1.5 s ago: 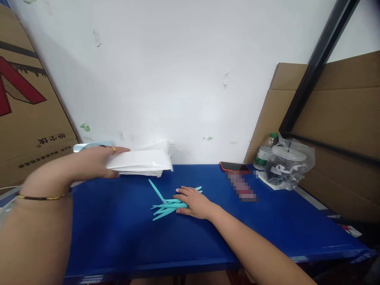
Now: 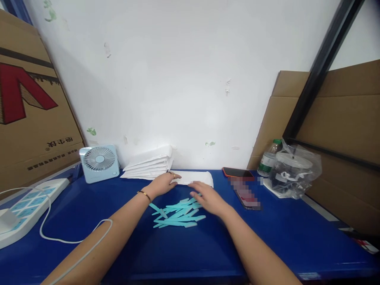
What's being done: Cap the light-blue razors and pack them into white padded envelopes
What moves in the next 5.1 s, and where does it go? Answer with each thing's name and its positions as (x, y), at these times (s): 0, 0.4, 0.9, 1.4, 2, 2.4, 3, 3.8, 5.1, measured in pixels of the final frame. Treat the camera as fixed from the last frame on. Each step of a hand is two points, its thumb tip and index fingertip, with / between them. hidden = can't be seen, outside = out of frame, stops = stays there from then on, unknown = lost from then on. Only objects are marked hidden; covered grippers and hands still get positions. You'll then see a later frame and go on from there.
left hand: (175, 184)/(180, 179) (153, 209)/(154, 207) (178, 193)/(176, 194) (177, 196)/(175, 193) (182, 199)/(179, 201) (177, 199)/(177, 196) (177, 200)/(175, 200) (175, 197)/(174, 200) (182, 209)/(180, 209)
right hand: (194, 197)/(188, 187) (207, 200)/(202, 199) (198, 194)/(197, 191) (199, 196)/(199, 193) (192, 200)/(193, 198) (198, 197)/(198, 196) (198, 197)/(199, 197) (202, 196)/(202, 197) (197, 211)/(198, 210)

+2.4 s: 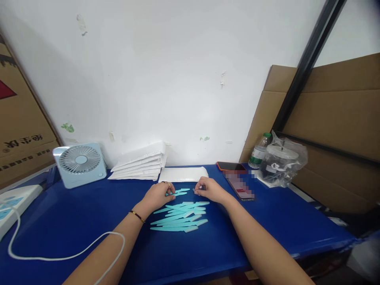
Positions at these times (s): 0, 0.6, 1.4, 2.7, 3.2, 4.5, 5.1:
light-blue razor: hidden hidden hidden hidden hidden (182, 212) (178, 203)
left hand: (175, 198)/(174, 195) (174, 199)/(172, 200) (172, 196)/(171, 200) (181, 208)/(178, 209) (178, 203)/(175, 206) (177, 217)/(176, 214) (173, 201)/(174, 200)
right hand: (196, 194)/(196, 193) (196, 194)/(196, 194) (200, 193)/(199, 193) (196, 209)/(197, 208) (195, 201)/(195, 200) (190, 214)/(189, 210) (199, 204)/(197, 203)

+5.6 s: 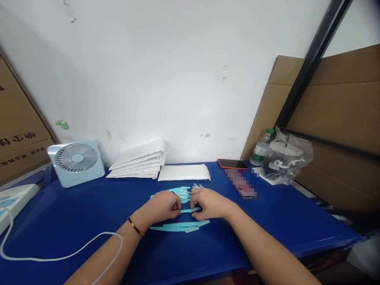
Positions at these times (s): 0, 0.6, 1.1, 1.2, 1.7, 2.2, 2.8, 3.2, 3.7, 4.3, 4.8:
light-blue razor: (186, 224) (186, 224) (184, 205) (183, 203) hidden hidden hidden hidden hidden hidden hidden
clear razor cap: hidden hidden hidden hidden hidden (200, 181) (196, 183) (192, 190) (195, 180) hidden hidden
left hand: (177, 213)/(178, 214) (177, 208)/(177, 208) (178, 208)/(178, 209) (176, 205)/(176, 206) (177, 230)/(177, 226) (174, 191)/(174, 196) (175, 189)/(174, 191) (179, 193)/(180, 189) (183, 216)/(182, 197) (177, 202)/(178, 202) (164, 197)/(164, 199)
right hand: (196, 215)/(194, 211) (204, 221)/(201, 213) (197, 206)/(195, 207) (197, 203)/(195, 204) (195, 207)/(194, 206) (201, 185)/(198, 183) (200, 180)/(199, 185) (194, 187)/(193, 189) (196, 182)/(195, 180) (199, 187)/(198, 187) (198, 190)/(195, 191)

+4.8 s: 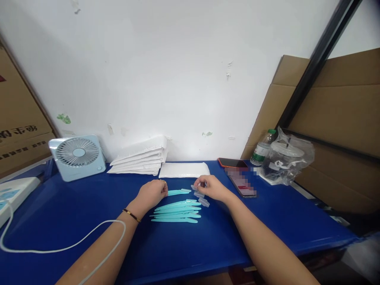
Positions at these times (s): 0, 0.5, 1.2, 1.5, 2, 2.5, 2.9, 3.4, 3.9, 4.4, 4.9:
light-blue razor: hidden hidden hidden (180, 196) (179, 188) (180, 189) hidden hidden hidden hidden hidden
clear razor cap: hidden hidden (203, 192) (199, 185) (195, 180) hidden hidden hidden hidden hidden hidden
clear razor cap: hidden hidden hidden (203, 204) (203, 204) (203, 204) (200, 201) (197, 184) (195, 180) (191, 185) hidden
left hand: (165, 194)/(165, 195) (168, 195)/(168, 197) (175, 202)/(174, 202) (173, 198)/(172, 200) (174, 192)/(171, 194) (171, 191)/(170, 192) (172, 204)/(172, 204) (173, 192)/(171, 195) (173, 189)/(171, 190) (178, 190)/(173, 194) (171, 191)/(170, 191)
right hand: (198, 188)/(195, 188) (196, 193)/(192, 194) (206, 200)/(201, 198) (204, 191)/(201, 190) (199, 179)/(200, 179) (195, 187)/(194, 186) (203, 201)/(202, 200) (200, 184)/(203, 182) (202, 182)/(198, 186) (197, 187)/(192, 193) (208, 181)/(203, 182)

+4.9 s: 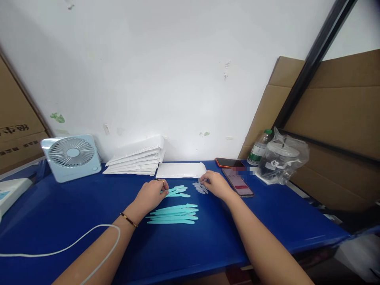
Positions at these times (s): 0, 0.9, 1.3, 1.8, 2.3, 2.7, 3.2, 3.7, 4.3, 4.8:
left hand: (168, 191)/(167, 192) (171, 191)/(169, 194) (170, 191)/(168, 193) (173, 196)/(172, 195) (174, 198)/(172, 201) (174, 196)/(172, 199) (173, 203)/(174, 201) (173, 197)/(171, 199) (173, 197)/(173, 193) (172, 207)/(172, 211)
right hand: (205, 182)/(201, 182) (196, 184)/(195, 186) (195, 185)/(194, 186) (198, 188)/(197, 189) (197, 194)/(198, 192) (192, 198)/(192, 196) (198, 186)/(196, 186) (197, 187)/(195, 188) (197, 181)/(195, 182) (203, 191)/(202, 190)

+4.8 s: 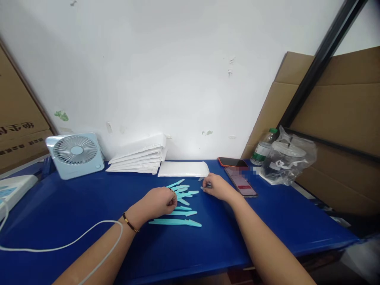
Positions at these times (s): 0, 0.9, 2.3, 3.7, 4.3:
left hand: (174, 206)/(174, 210) (178, 189)/(177, 194) (175, 197)/(177, 199) (177, 186)/(174, 194) (177, 184)/(172, 194)
right hand: (205, 190)/(204, 189) (194, 193)/(194, 191) (198, 191)/(194, 192) (201, 182)/(200, 182) (198, 183)/(194, 184)

